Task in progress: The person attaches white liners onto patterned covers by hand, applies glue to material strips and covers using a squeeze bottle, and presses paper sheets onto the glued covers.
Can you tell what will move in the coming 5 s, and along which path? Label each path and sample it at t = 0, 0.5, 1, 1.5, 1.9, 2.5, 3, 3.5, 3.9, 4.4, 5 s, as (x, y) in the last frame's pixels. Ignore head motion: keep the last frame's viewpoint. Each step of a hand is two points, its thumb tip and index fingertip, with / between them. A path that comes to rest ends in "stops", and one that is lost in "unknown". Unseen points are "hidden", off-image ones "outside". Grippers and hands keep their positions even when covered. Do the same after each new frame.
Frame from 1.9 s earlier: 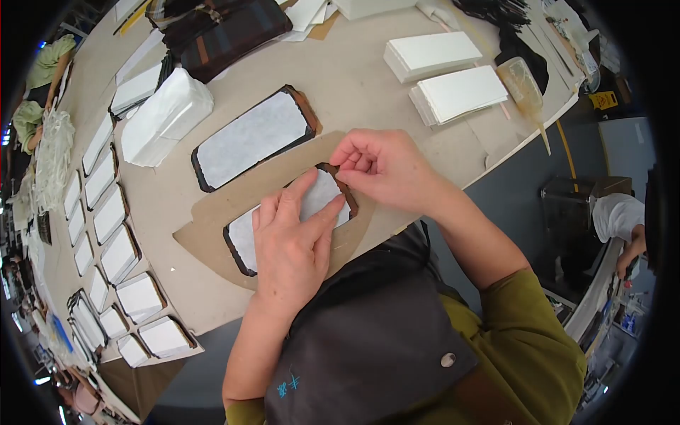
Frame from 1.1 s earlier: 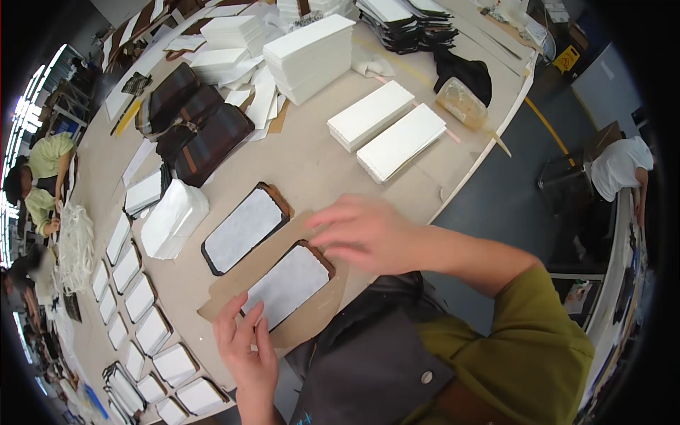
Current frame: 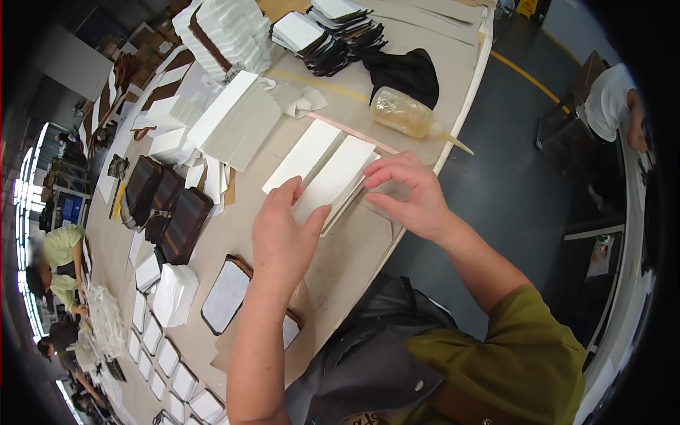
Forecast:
white paper sheet: (335, 181) (222, 190) (207, 251) (206, 264) (218, 305) (257, 348) (262, 346) (262, 345) (264, 345) (271, 334) (267, 335)
left hand: (323, 211)/(296, 181) (237, 227)/(226, 205) (220, 306)/(196, 285) (223, 319)/(201, 295) (251, 346)/(216, 328) (253, 381)/(224, 374) (254, 381)/(222, 374) (254, 383)/(225, 374) (270, 368)/(252, 353) (271, 366)/(259, 349) (278, 347)/(274, 327)
right hand: (374, 199)/(372, 176) (358, 207)/(352, 181) (228, 286)/(225, 264) (247, 264)/(248, 257) (227, 347)/(220, 330) (268, 358)/(246, 355) (272, 355)/(250, 351) (271, 353)/(251, 350) (273, 352)/(251, 350) (283, 306)/(279, 302) (281, 305)/(279, 301)

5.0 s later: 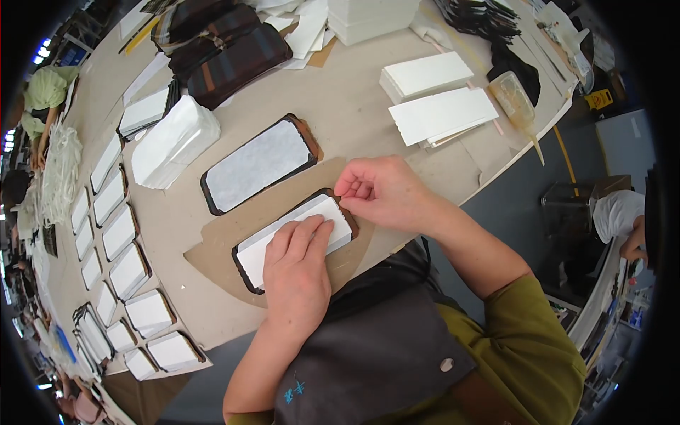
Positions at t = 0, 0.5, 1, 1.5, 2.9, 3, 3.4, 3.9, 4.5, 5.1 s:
white paper sheet: (428, 72) (428, 72) (428, 72) (428, 72) (434, 67) (432, 63) (379, 37) (260, 97) (239, 168) (240, 172)
left hand: (315, 255)/(327, 225) (279, 254)/(290, 232) (287, 254)/(286, 236) (278, 272)/(282, 252) (425, 69)/(407, 48) (424, 77)/(407, 47) (377, 73)/(340, 36) (259, 180)/(215, 139) (202, 211)/(184, 185) (191, 213)/(182, 184)
right hand: (345, 201)/(345, 194) (342, 207)/(344, 200) (344, 208)/(344, 200) (336, 198)/(340, 185) (459, 101)/(455, 82) (454, 101)/(448, 76) (451, 92)/(450, 70) (250, 132)/(254, 98) (255, 182)/(232, 165) (256, 184)/(232, 166)

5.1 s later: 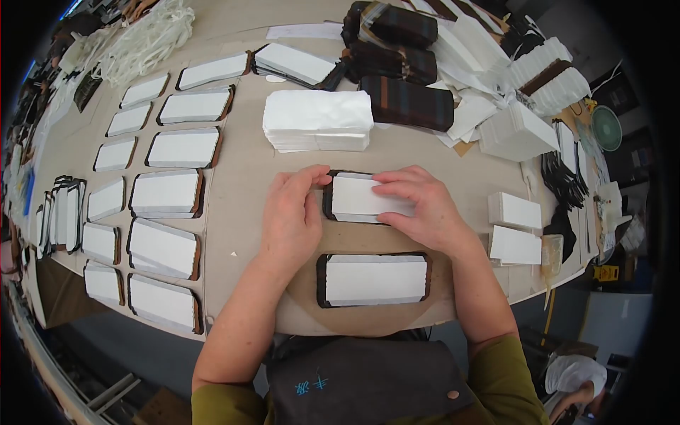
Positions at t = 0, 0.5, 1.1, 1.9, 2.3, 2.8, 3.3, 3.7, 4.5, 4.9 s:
white paper sheet: (373, 197) (374, 198) (375, 200) (400, 200) (402, 199) (401, 199) (399, 202) (400, 202) (388, 201) (382, 200)
left hand: (307, 198)/(323, 169) (316, 200)/(334, 170) (319, 207)/(347, 185) (364, 202)/(378, 193) (388, 216)/(424, 204) (391, 218)/(430, 205) (402, 213)/(424, 199) (416, 214)/(423, 198) (406, 210)/(422, 190) (321, 205)/(331, 192)
right hand: (386, 218)/(379, 191) (385, 219)/(379, 192) (388, 218)/(381, 191) (435, 196)/(438, 187) (435, 196)/(437, 187) (434, 198)/(439, 185) (430, 197)/(437, 182) (431, 200)/(435, 189) (436, 201)/(436, 203) (422, 203)/(425, 202)

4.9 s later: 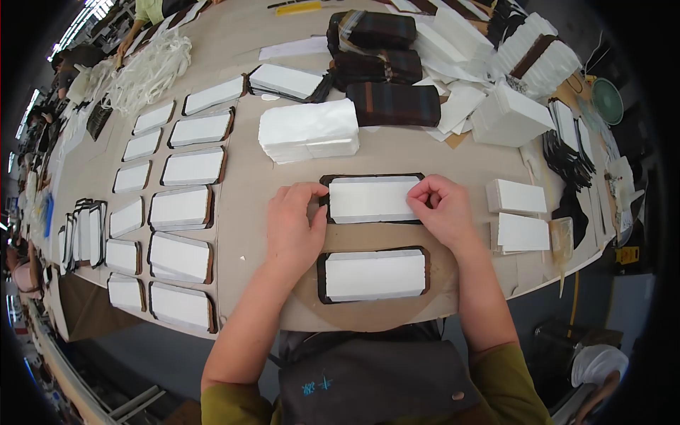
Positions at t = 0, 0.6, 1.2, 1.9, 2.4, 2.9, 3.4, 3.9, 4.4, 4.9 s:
white paper sheet: (374, 199) (376, 198) (385, 200) (385, 200) (385, 200) (379, 201) hidden hidden hidden (129, 209)
plaid cover with white liner: (374, 199) (374, 199) (374, 199) (374, 199) (374, 199) (378, 197) (394, 180) (387, 174) (159, 165) (131, 212)
left hand: (316, 208)/(323, 195) (318, 214)/(339, 198) (333, 207)/(348, 180) (396, 225)/(395, 203) (397, 223)/(392, 204) (395, 224)/(386, 210) (398, 202)/(388, 191) (388, 195)/(377, 187) (128, 164)/(136, 154) (117, 222)/(124, 207)
right hand: (414, 198)/(416, 196) (418, 199)/(421, 201) (449, 203)/(445, 189) (434, 201)/(436, 206) (434, 200)/(435, 206) (429, 200)/(434, 211) (438, 175)/(431, 183) (418, 194)/(412, 187) (417, 193)/(411, 183) (422, 182)/(422, 178)

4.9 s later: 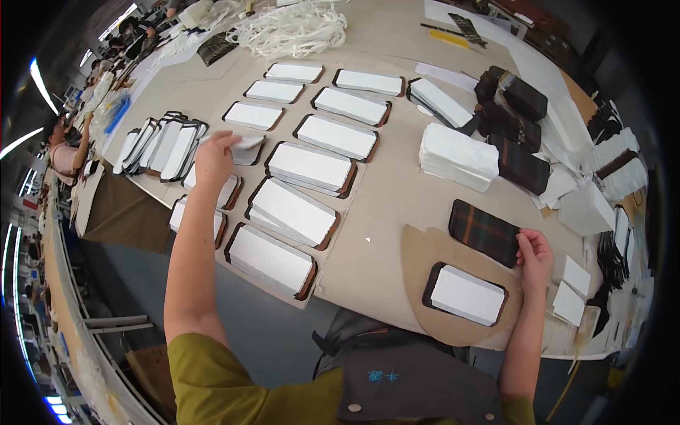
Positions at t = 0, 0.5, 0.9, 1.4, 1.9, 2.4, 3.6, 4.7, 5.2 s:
white paper sheet: (244, 142) (262, 117) stops
plaid cover with white liner: (244, 146) (263, 118) stops
plaid cover with white liner: (465, 294) (465, 294) (465, 294) (466, 296) (466, 296) (473, 294) (471, 274) (479, 294) (476, 296)
left hand: (224, 148)/(238, 137) (432, 278)/(459, 268) (474, 327)/(490, 310) (475, 322)/(488, 307) (478, 323)/(490, 309) (482, 323)/(489, 309) (479, 299)/(478, 288) (483, 311)/(487, 297) (484, 316)/(489, 302)
right hand: (521, 235)/(521, 232) (547, 258)/(544, 257) (510, 307)/(508, 310) (501, 311)/(503, 317) (500, 312)/(502, 319) (512, 305)/(508, 314) (493, 303)/(495, 297) (502, 318)/(510, 308) (502, 323)/(512, 316)

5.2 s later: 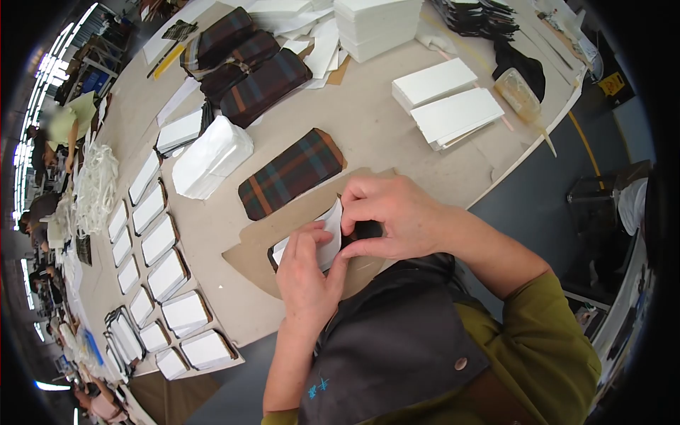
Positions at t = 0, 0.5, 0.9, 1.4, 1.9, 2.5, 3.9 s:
white paper sheet: (322, 240) (298, 250) hidden hidden hidden hidden hidden
plaid cover with white liner: (325, 238) (300, 250) (120, 290) (107, 268) (99, 260) (176, 250) (96, 285)
left hand: (345, 250)/(327, 240) (327, 247)/(313, 224) (109, 293)/(110, 284) (108, 278)/(102, 268) (86, 269)/(88, 262) (180, 253)/(178, 233) (98, 292)/(97, 292)
right hand: (355, 246)/(355, 231) (351, 246)/(331, 222) (351, 240)/(330, 221) (376, 194)/(374, 185) (376, 194)/(374, 187) (208, 233)/(196, 228) (403, 185)/(400, 172)

